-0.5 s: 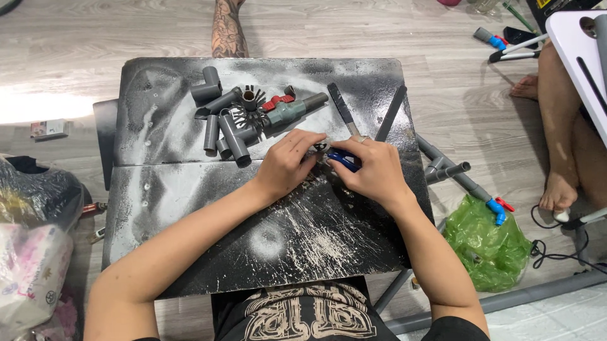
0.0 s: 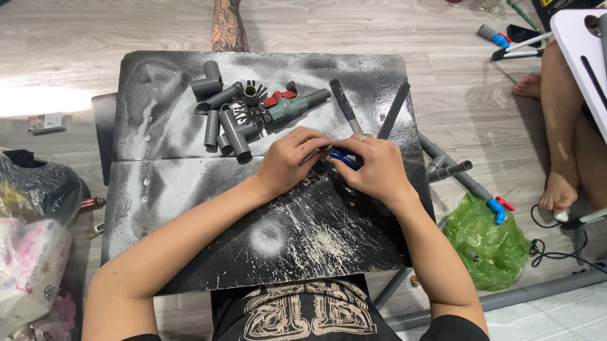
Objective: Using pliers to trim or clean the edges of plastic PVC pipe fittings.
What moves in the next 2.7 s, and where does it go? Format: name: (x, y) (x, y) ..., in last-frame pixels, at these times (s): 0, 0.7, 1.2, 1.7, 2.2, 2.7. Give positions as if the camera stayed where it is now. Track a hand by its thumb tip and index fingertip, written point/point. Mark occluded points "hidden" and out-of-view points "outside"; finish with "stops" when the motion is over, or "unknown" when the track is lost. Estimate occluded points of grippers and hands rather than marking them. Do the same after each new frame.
short gray slotted PVC pipe piece: (315, 152) (307, 151) (305, 150) (304, 151) (303, 150) (298, 147)
left hand: (323, 155)/(327, 140) (326, 157)/(331, 139) (324, 158)/(331, 141) (323, 159)/(330, 144) (321, 159)/(327, 133) (305, 145)/(319, 123)

